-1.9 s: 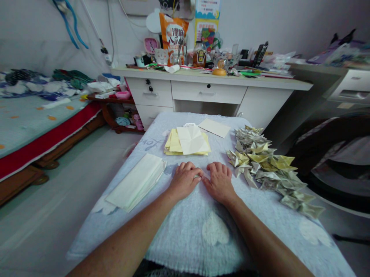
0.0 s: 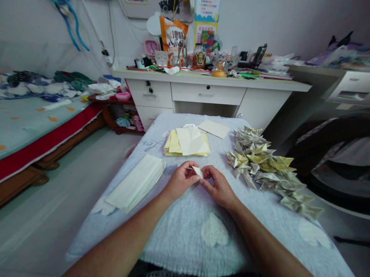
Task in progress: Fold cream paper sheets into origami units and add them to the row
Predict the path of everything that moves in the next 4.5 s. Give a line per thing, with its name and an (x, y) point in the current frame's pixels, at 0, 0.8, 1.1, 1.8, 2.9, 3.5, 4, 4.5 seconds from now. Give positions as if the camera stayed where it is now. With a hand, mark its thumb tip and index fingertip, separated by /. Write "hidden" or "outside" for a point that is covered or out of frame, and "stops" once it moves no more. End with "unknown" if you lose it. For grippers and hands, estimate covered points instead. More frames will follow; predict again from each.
small folded cream paper: (197, 172) (198, 175) (199, 175) (201, 177) (199, 178) (202, 181) (200, 176) (199, 179)
left hand: (200, 177)/(199, 167) (201, 178)/(205, 167) (201, 177)/(205, 167) (201, 178)/(204, 170) (198, 180)/(200, 174) (201, 177)/(199, 175) (202, 179)/(199, 169) (197, 174)/(197, 174)

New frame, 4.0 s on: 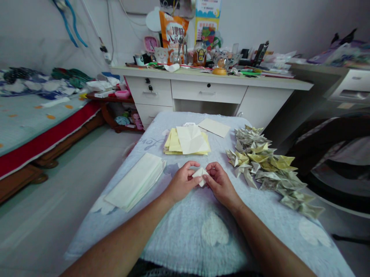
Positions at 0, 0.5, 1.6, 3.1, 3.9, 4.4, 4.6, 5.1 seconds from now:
small folded cream paper: (201, 175) (199, 178) (200, 184) stops
left hand: (203, 178)/(200, 167) (198, 172)/(197, 173) (197, 184)/(200, 185) (195, 181)/(196, 183) (195, 178)/(194, 181) (191, 174)/(192, 178) (198, 175)/(202, 176) (199, 177)/(203, 179)
right hand: (203, 175)/(207, 171) (204, 176)/(205, 175) (202, 187)/(202, 184) (205, 181)/(203, 182) (205, 177)/(207, 181) stops

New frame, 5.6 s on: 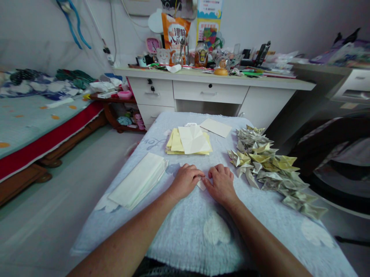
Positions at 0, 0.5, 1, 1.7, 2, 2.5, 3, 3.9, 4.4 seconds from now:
small folded cream paper: (201, 184) (203, 182) (202, 183) (208, 176) (205, 175) (204, 182) (201, 182) (201, 179) (199, 180)
left hand: (200, 177)/(206, 177) (199, 178)/(206, 173) (200, 179)/(207, 175) (203, 177)/(205, 173) (203, 177)/(203, 176) (195, 180)/(199, 183) (197, 185)/(198, 186) (197, 180)/(197, 183) (197, 182)/(198, 180)
right hand: (204, 177)/(209, 178) (211, 177)/(208, 176) (207, 182)/(207, 179) (203, 179)/(204, 182) (205, 178)/(205, 178) (209, 186)/(204, 182) (205, 187)/(203, 186) (204, 181)/(205, 183) (204, 184)/(207, 184)

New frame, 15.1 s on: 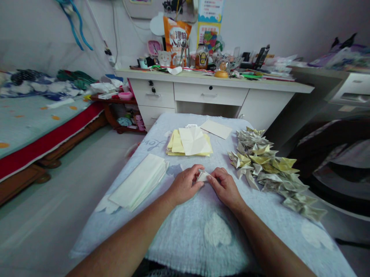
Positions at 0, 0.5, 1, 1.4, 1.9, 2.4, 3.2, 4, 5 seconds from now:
left hand: (202, 183)/(205, 172) (205, 182)/(206, 175) (205, 182)/(207, 176) (208, 182)/(207, 177) (207, 181)/(206, 177) (204, 176)/(206, 172) stops
right hand: (208, 176)/(210, 183) (206, 179)/(207, 176) (207, 178)/(206, 175) (208, 177)/(206, 174) (208, 178)/(206, 175) (209, 182)/(208, 177) (207, 183)/(201, 177) (206, 177)/(207, 181) (204, 179)/(206, 185)

